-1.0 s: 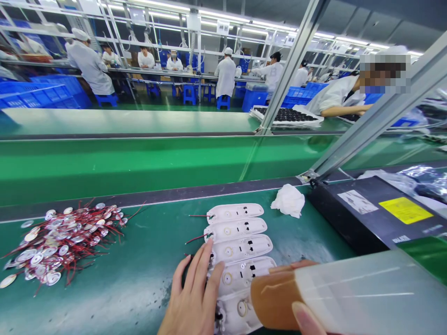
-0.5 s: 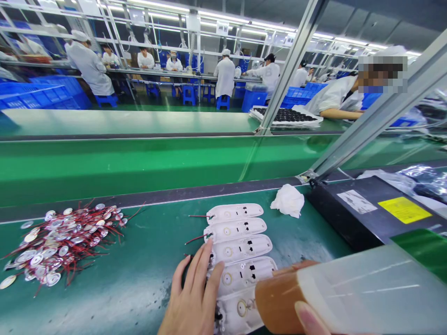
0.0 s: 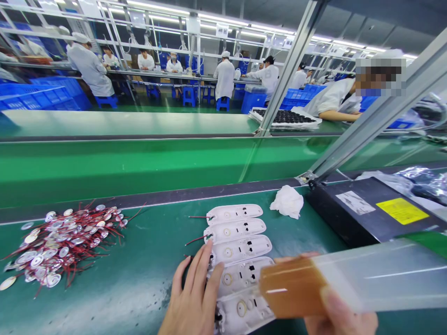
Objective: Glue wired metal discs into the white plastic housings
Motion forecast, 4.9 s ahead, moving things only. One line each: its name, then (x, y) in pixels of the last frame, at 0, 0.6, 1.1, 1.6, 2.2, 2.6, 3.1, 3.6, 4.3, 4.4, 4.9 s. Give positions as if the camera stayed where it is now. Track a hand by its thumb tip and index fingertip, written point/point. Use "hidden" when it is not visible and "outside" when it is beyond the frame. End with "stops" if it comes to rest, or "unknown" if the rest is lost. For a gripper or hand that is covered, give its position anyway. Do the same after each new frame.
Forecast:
large glue syringe with green cap: (360, 279) (391, 279) (364, 270) (326, 264) stops
metal disc with red wires: hidden hidden hidden hidden (106, 230) (158, 280) (196, 255) (230, 229) (231, 229) (231, 230) (226, 232)
metal disc with red wires: hidden hidden hidden hidden hidden hidden hidden (153, 252) (148, 247) (140, 236) (144, 244)
left hand: (231, 323)/(221, 265) (229, 314)/(218, 257) (198, 298)/(206, 270) (99, 229)/(109, 225) (96, 236)/(105, 234) (142, 278)/(148, 279) (137, 240)/(146, 232) (153, 247)/(159, 246) (152, 239)/(154, 244) (146, 236)/(149, 239) (151, 243)/(161, 245)
right hand: (338, 272)/(311, 253) (333, 237)/(332, 235) (309, 233)/(308, 232) (282, 229)/(281, 232) (263, 225)/(255, 236) (113, 327)/(130, 285) (202, 245)/(200, 260) (237, 218)/(237, 228) (239, 221)/(233, 228) (238, 221)/(231, 229) (230, 220)/(223, 226)

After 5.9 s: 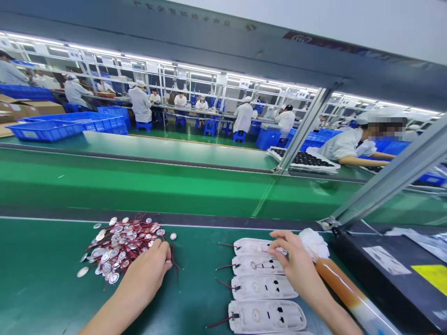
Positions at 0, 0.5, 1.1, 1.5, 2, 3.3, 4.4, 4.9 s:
metal disc with red wires: (263, 248) (253, 247) stops
metal disc with red wires: hidden (170, 248) (171, 240) (203, 281) (251, 298) (256, 315) stops
metal disc with red wires: hidden hidden hidden hidden hidden (200, 267) (256, 285) (256, 286)
left hand: (164, 256)/(166, 261) (168, 248)/(170, 252) (173, 246)/(176, 241) (207, 275)/(207, 281) (186, 260)/(187, 257) (200, 264)/(203, 265) (175, 240)/(178, 241) (173, 239)/(174, 243)
right hand: (273, 245)/(271, 251) (265, 243)/(261, 249) (260, 241)/(253, 250) (210, 303)/(210, 277) (261, 287)/(260, 295) (270, 299)/(259, 311) (273, 275)/(267, 286) (269, 278)/(260, 289)

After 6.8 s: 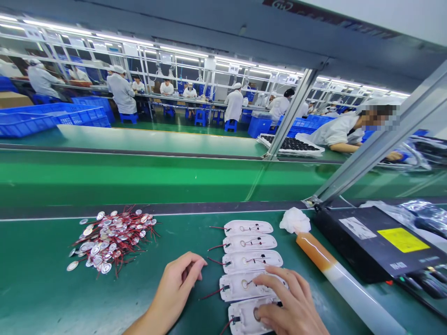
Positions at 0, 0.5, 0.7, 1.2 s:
white plastic housing: (251, 262) (251, 262) (262, 262) (265, 260)
white plastic housing: (251, 285) (251, 285) (262, 284) (262, 282)
white plastic housing: (257, 315) (257, 315) (272, 301) (274, 296)
left hand: (203, 257)/(206, 269) (240, 315)/(239, 246) (245, 310)/(238, 243) (246, 302)/(238, 246)
right hand: (268, 301)/(261, 317) (288, 263)/(278, 260) (291, 247)/(281, 247) (289, 244)/(281, 246)

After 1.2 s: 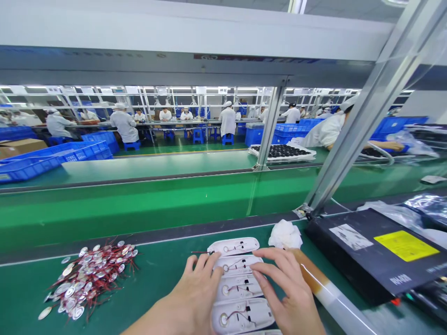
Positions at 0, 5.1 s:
white plastic housing: (233, 247) (280, 183)
white plastic housing: (237, 265) (286, 187)
white plastic housing: (240, 288) (305, 194)
white plastic housing: (242, 315) (303, 194)
white plastic housing: (262, 333) (302, 199)
left hand: outside/(222, 272) outside

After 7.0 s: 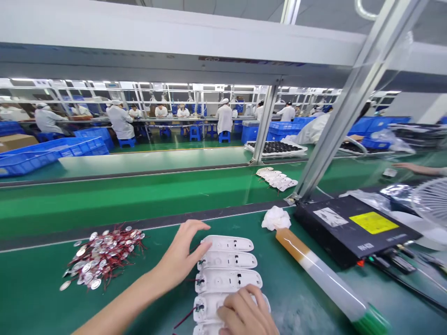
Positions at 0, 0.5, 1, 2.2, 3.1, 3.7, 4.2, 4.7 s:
large glue syringe with green cap: (325, 277) (325, 277) (337, 259) (362, 215) (268, 218) (265, 221) (261, 218) (265, 218)
white plastic housing: (227, 244) (235, 244) (223, 245) (223, 244) (222, 254) stops
white plastic housing: (222, 306) (247, 307) stops
white plastic housing: (213, 329) (257, 325) hidden hidden hidden hidden hidden hidden
left hand: (207, 239)/(210, 229) (242, 237)/(242, 228) (320, 260)/(321, 243) (215, 247)/(218, 239) (212, 259)/(214, 248) stops

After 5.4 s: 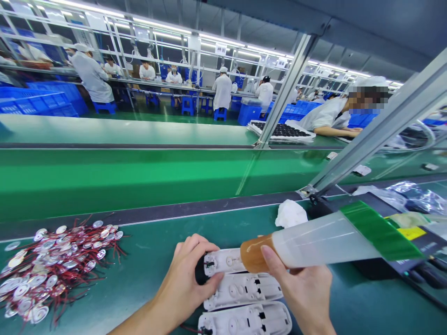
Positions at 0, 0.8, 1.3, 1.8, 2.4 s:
large glue syringe with green cap: (325, 240) (351, 273) (340, 271) (336, 268) (340, 271)
left hand: (215, 269)/(221, 255) (220, 301)/(226, 278) (219, 298)/(226, 276) stops
right hand: (266, 239)/(268, 247) (293, 268)/(288, 266) (278, 267)/(277, 269) (281, 264)/(282, 273) (281, 267)/(279, 267)

